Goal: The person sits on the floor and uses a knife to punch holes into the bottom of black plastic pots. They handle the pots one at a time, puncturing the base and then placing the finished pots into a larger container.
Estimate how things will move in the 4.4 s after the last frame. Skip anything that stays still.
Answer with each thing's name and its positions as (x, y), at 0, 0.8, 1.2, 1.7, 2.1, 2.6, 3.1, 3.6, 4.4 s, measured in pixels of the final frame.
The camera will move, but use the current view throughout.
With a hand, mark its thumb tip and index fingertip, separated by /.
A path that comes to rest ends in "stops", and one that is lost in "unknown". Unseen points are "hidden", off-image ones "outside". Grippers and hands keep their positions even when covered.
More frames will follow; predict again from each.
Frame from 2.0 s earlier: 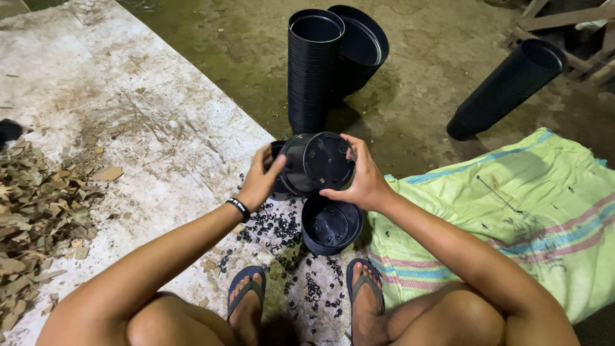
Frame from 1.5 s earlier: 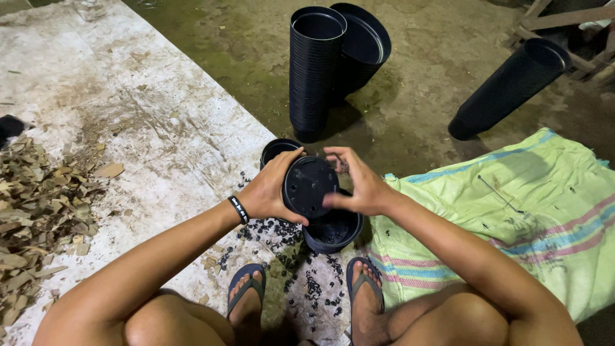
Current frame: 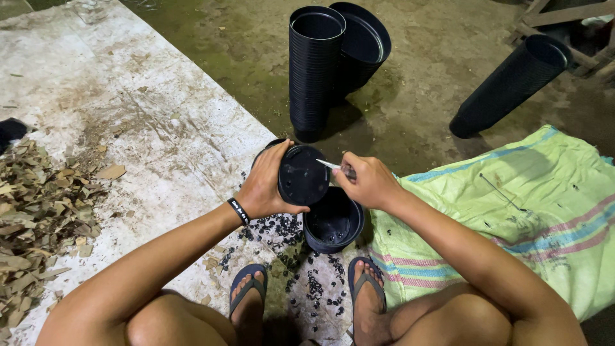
black plastic pot: (298, 175) (301, 183) (288, 177) (280, 168) (281, 169) (275, 158) (279, 159) (281, 159) (284, 168)
left hand: (306, 209)/(289, 139) (307, 216)/(299, 149) (305, 210)/(304, 150) (288, 204)/(309, 159) (295, 212)/(296, 149) (291, 198)/(300, 150) (293, 189)/(303, 154) (291, 183)/(305, 161) (295, 200)/(276, 135)
right hand: (335, 172)/(346, 171) (336, 178)/(351, 177) (330, 172)/(348, 174) (324, 171)/(334, 189) (335, 173)/(335, 165) (325, 167)/(317, 161) (320, 177)/(318, 171) (329, 175)/(331, 180) (338, 168)/(333, 182)

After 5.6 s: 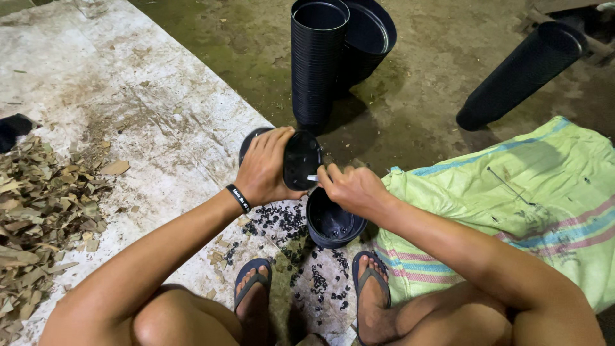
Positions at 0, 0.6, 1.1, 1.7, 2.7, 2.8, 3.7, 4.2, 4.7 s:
black plastic pot: (286, 160) (283, 141) (278, 139) (279, 137) (288, 148) (287, 147) (285, 146) stops
left hand: (305, 192)/(291, 129) (301, 172)/(305, 130) (292, 159)/(299, 128) (293, 161)/(295, 125) (296, 169)/(304, 144) (297, 171)/(302, 143) (304, 183)/(288, 126) (307, 183)/(295, 133) (307, 179)/(297, 127)
right hand: (324, 182)/(327, 170) (320, 176)/(322, 195) (317, 173)/(321, 180) (316, 179)/(321, 174) (320, 182)/(322, 200) (319, 180)/(319, 199) (329, 176)/(333, 180) (322, 173)/(321, 186) (316, 178)/(316, 180)

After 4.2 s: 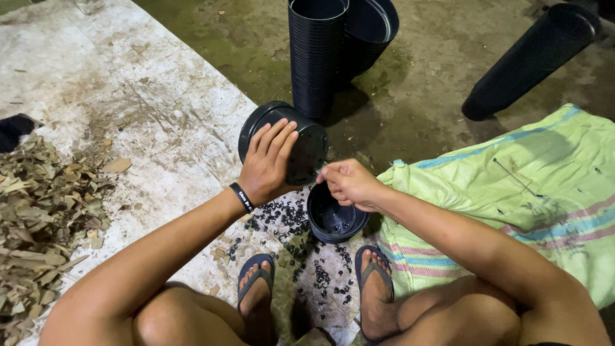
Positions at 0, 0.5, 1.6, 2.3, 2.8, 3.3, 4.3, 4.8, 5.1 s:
black plastic pot: (284, 143) (283, 141) (302, 199) (305, 202) (277, 172) (277, 169) (276, 162) (285, 157) (281, 149)
small metal knife: (320, 174) (323, 174) (328, 188) (315, 188) (314, 185) (313, 183) (305, 182) (310, 177) (319, 189)
left hand: (308, 181)/(294, 131) (308, 177)/(296, 124) (306, 235)/(306, 159) (310, 235)/(311, 162) (291, 205)/(310, 155) (295, 212)/(302, 148) (293, 196)/(295, 142) (300, 178)/(308, 142) (296, 175)/(307, 148)
right hand: (323, 170)/(322, 183) (317, 175)/(317, 178) (338, 196)/(344, 186) (324, 195)/(325, 174) (315, 187)/(326, 194) (311, 189)/(315, 183) (311, 190)/(318, 186) (313, 175)/(318, 193) (315, 174)/(314, 194)

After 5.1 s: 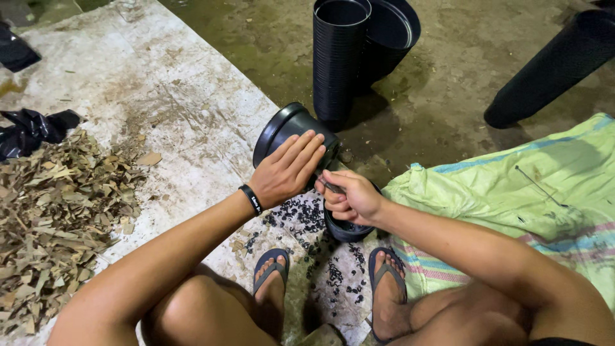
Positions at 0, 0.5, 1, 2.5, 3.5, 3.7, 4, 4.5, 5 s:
black plastic pot: (295, 144) (291, 165) (295, 184) (303, 171) (282, 144) stops
black plastic pot: (351, 217) (351, 217) (351, 217) (351, 217) (351, 217) (351, 217) (351, 217) (351, 217) (345, 200)
small metal knife: (330, 185) (331, 166) (326, 173) (355, 144) (314, 152) (336, 151) (366, 157) (345, 154) (354, 155)
left hand: (307, 170)/(320, 143) (299, 201)/(288, 132) (303, 219)/(307, 150) (308, 213)/(294, 135) (281, 330)/(280, 311) (285, 327)/(286, 309) (287, 324)/(291, 305) (290, 315)/(299, 294) (341, 231)/(341, 228)
right hand: (327, 170)/(324, 189) (336, 172)/(335, 182) (337, 180)/(342, 174) (347, 156)/(344, 160) (323, 164)/(328, 156) (342, 161)/(350, 155) (374, 164)/(381, 160) (354, 159)/(357, 158) (357, 162)/(363, 163)

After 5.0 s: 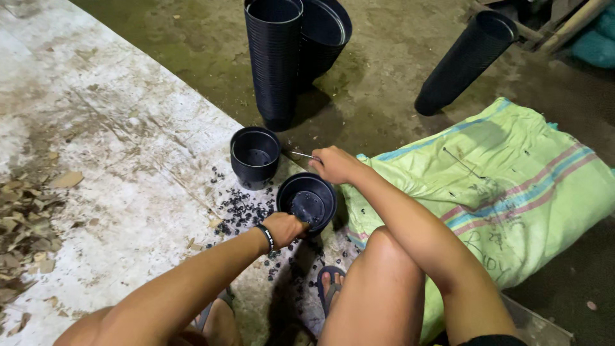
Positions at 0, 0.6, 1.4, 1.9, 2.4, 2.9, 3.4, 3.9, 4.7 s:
black plastic pot: (307, 203) (300, 202) (312, 202) (324, 212) (268, 170) (258, 161) (241, 145) (230, 157) (234, 161)
small metal knife: (307, 157) (315, 156) (312, 155) (311, 151) (319, 132) (300, 147) (300, 156) (296, 170) (287, 172)
left hand: (303, 233)/(302, 230) (298, 236)/(295, 233) (297, 238)/(304, 238) (305, 236)/(307, 235) (224, 156)/(237, 159) (236, 161)/(227, 154) (280, 213)/(249, 136) (273, 223)/(264, 153) (273, 222)/(271, 160)
right hand: (311, 163)/(317, 164) (316, 164)/(321, 165) (314, 164)/(320, 165) (316, 158)/(320, 158) (302, 149)/(307, 140) (281, 194)/(287, 131) (288, 207)/(285, 143) (297, 173)/(308, 169) (288, 177)/(302, 170)

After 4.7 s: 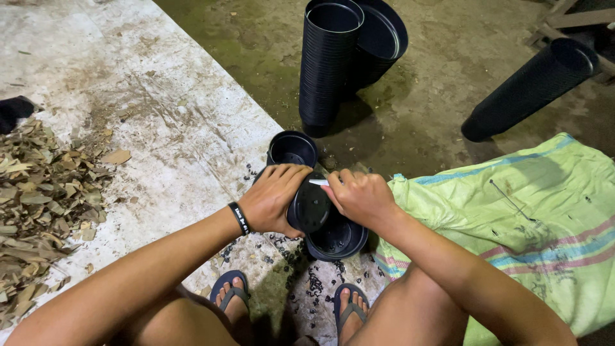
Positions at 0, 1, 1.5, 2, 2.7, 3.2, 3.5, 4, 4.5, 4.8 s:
black plastic pot: (302, 201) (282, 174) (274, 159) (281, 163) (279, 155) (275, 153) (278, 156) (278, 156) (282, 175) (282, 177)
small metal knife: (323, 183) (316, 174) (316, 176) (314, 167) (312, 181) (309, 171) (312, 181) (318, 182) (333, 172) (330, 180)
left hand: (301, 232)/(309, 168) (287, 216)/(297, 152) (278, 196)/(301, 148) (290, 206)/(299, 144) (289, 176)/(301, 151) (286, 193)/(292, 139) (287, 176)/(301, 150) (284, 195)/(297, 148) (283, 212)/(273, 141) (283, 215)/(274, 142)
right hand: (323, 188)/(339, 183) (327, 189)/(321, 173) (321, 180)/(310, 170) (334, 186)/(320, 165) (323, 181)/(308, 176) (319, 188)/(317, 170) (312, 184)/(312, 184) (322, 176)/(313, 192) (338, 184)/(340, 176) (332, 184)/(338, 179)

